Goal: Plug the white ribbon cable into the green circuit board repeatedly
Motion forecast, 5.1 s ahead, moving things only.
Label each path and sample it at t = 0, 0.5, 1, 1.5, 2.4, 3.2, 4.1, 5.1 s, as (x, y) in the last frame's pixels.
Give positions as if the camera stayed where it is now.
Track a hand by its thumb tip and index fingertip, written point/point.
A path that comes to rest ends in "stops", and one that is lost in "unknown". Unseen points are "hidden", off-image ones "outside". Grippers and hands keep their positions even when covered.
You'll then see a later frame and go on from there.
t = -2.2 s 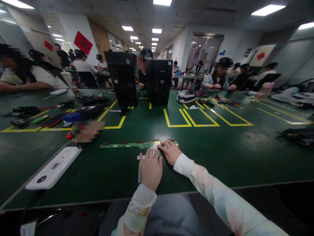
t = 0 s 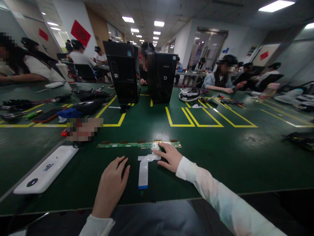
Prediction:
white ribbon cable: (144, 166) (144, 166) (159, 166) (214, 160) (231, 140) (220, 140) (140, 165) (137, 170)
long green circuit board: (139, 145) (139, 144) (151, 146) (210, 143) (247, 143) (246, 140) stops
right hand: (158, 162)/(153, 151) (157, 162)/(153, 150) (171, 162)/(166, 151) (229, 161)/(221, 152) (240, 147)/(244, 145) (228, 145)/(229, 141) (154, 163)/(149, 153) (240, 143)/(251, 145)

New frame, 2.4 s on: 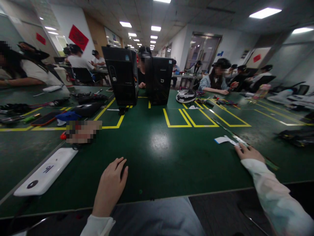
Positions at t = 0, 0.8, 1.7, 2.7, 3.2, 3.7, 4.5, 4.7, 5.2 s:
white ribbon cable: (226, 139) (215, 140) (138, 166) (136, 170) stops
long green circuit board: (240, 141) (239, 138) (239, 138) (239, 138) (231, 138) (203, 137) (149, 146) (142, 147) (139, 148)
right hand: (235, 146)/(238, 144) (223, 144)/(224, 140) (152, 163)/(148, 154) (234, 141)/(245, 143) (233, 143)/(238, 145) (219, 147)/(215, 142) (173, 153)/(168, 147) (167, 155)/(162, 148) (160, 157)/(157, 148)

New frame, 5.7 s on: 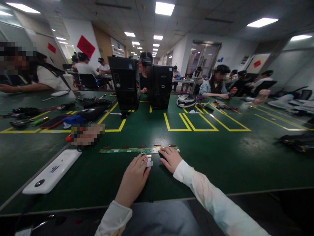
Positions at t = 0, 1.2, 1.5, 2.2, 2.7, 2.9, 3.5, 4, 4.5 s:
white ribbon cable: (148, 163) (142, 164) (142, 163) (142, 163) (142, 163) (142, 163) (147, 170) stops
left hand: (150, 168)/(150, 159) (159, 169)/(159, 159) (158, 168)/(159, 158) (159, 170)/(159, 158) (158, 168)/(160, 158) (158, 168)/(160, 158) (150, 163)/(152, 152) (128, 171)/(129, 162) (128, 171)/(128, 162)
right hand: (160, 159)/(158, 152) (160, 159)/(158, 151) (161, 160)/(158, 151) (160, 159)/(158, 151) (161, 161)/(158, 151) (161, 161)/(157, 151) (161, 160)/(157, 151) (159, 165)/(154, 155) (157, 168)/(155, 152)

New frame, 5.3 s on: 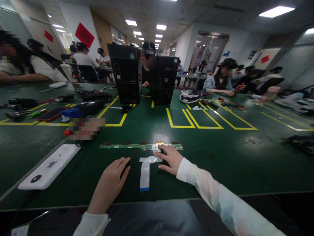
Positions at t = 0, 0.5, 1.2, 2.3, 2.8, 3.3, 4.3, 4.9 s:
white ribbon cable: (146, 167) (145, 167) (162, 167) (213, 148) (231, 142) (231, 146) (140, 163) (137, 167)
long green circuit board: (141, 147) (141, 147) (154, 148) (222, 144) (248, 143) stops
left hand: (129, 168)/(130, 159) (129, 168)/(130, 158) (129, 167)/(130, 159) (129, 168)/(130, 159) (129, 168)/(130, 159) (129, 168)/(130, 159) (129, 168)/(132, 159) (132, 172)/(136, 166)
right hand: (158, 168)/(154, 154) (158, 168)/(154, 153) (174, 164)/(169, 154) unknown

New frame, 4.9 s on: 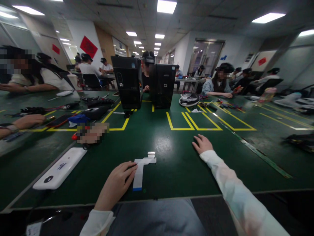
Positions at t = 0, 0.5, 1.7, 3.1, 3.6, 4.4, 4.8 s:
white ribbon cable: (140, 168) (140, 168) (140, 168) (140, 168) (142, 167) (144, 163) (146, 161)
long green circuit board: (245, 143) (247, 144) (184, 139) (143, 146) stops
left hand: (135, 172)/(139, 167) (135, 172)/(139, 167) (135, 172)/(138, 166) (136, 174)/(140, 168) (140, 173)/(144, 164) (161, 167)/(161, 158) (164, 165)/(162, 155)
right hand: (194, 143)/(194, 138) (242, 149)/(252, 151) (198, 149)/(195, 141) (160, 155)/(158, 148) (165, 153)/(161, 147) (163, 155)/(160, 148) (164, 155)/(160, 148)

